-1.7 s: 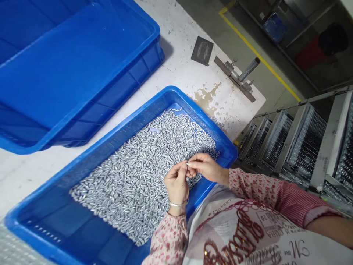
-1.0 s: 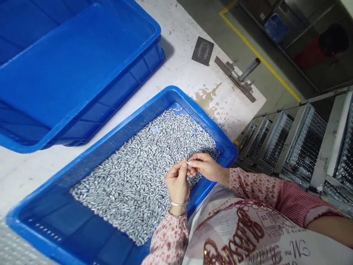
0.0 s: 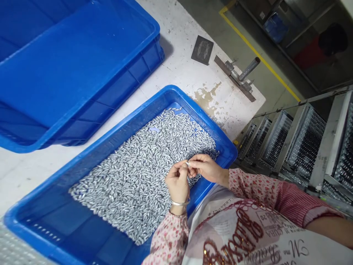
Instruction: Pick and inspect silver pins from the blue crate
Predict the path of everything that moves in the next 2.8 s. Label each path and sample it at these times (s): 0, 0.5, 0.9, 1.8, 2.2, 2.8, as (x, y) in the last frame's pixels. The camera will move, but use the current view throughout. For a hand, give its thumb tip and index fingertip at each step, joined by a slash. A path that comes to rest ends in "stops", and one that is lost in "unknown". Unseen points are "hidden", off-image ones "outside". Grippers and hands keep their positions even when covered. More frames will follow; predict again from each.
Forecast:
small silver pin: (188, 163) (188, 161) (192, 160) (206, 143) (209, 142) hidden
left hand: (186, 164)/(188, 163) (180, 163)/(183, 164) (172, 164)/(174, 164) (185, 133)/(169, 124) (210, 166)/(212, 157) (176, 190)/(175, 185)
right hand: (189, 163)/(189, 165) (190, 161)/(186, 161) (192, 159)/(190, 159) (206, 143)/(208, 147) (211, 143)/(210, 143) (218, 119)/(217, 116)

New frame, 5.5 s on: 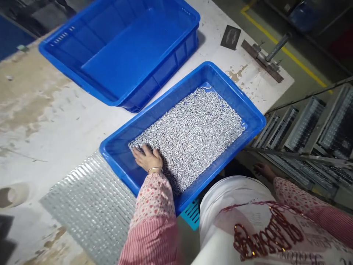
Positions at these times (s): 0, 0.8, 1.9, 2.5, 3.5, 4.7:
left hand: (156, 148)/(144, 145) (187, 160)/(186, 157) (194, 144)/(193, 146) (203, 133)/(202, 133) (219, 160)/(219, 161) (219, 165)/(219, 168)
right hand: (254, 161)/(252, 160) (255, 174)/(254, 174) (252, 169)/(250, 169) (258, 170)/(257, 171) (223, 163)/(223, 161) (226, 165)/(226, 167)

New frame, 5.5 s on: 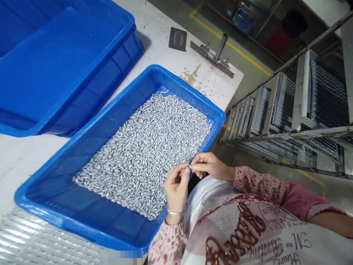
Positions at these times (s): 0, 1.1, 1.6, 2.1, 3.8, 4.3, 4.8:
left hand: (188, 169)/(188, 166) (188, 170)/(189, 166) (188, 168)/(189, 168) (188, 167)/(189, 166) (184, 164)/(182, 161) (148, 200)/(149, 197) (140, 178)/(120, 178)
right hand: (192, 168)/(192, 167) (191, 169)/(193, 168) (192, 170)/(193, 170) (190, 168)/(193, 167) (211, 94)/(210, 95) (232, 147)/(234, 148) (230, 155)/(230, 156)

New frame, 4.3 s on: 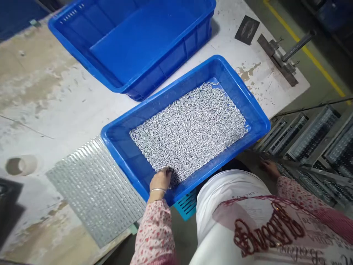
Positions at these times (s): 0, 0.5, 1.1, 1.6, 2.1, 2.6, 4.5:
left hand: (170, 172)/(171, 169) (170, 151)/(157, 144) (196, 168)/(198, 159) (190, 170)/(196, 164) (215, 144)/(221, 137) (227, 146)/(234, 141) outside
right hand: (259, 160)/(260, 161) (252, 167)/(252, 168) (255, 174)/(253, 175) (250, 175)/(249, 176) (253, 186)/(251, 186) (252, 190)/(250, 189) outside

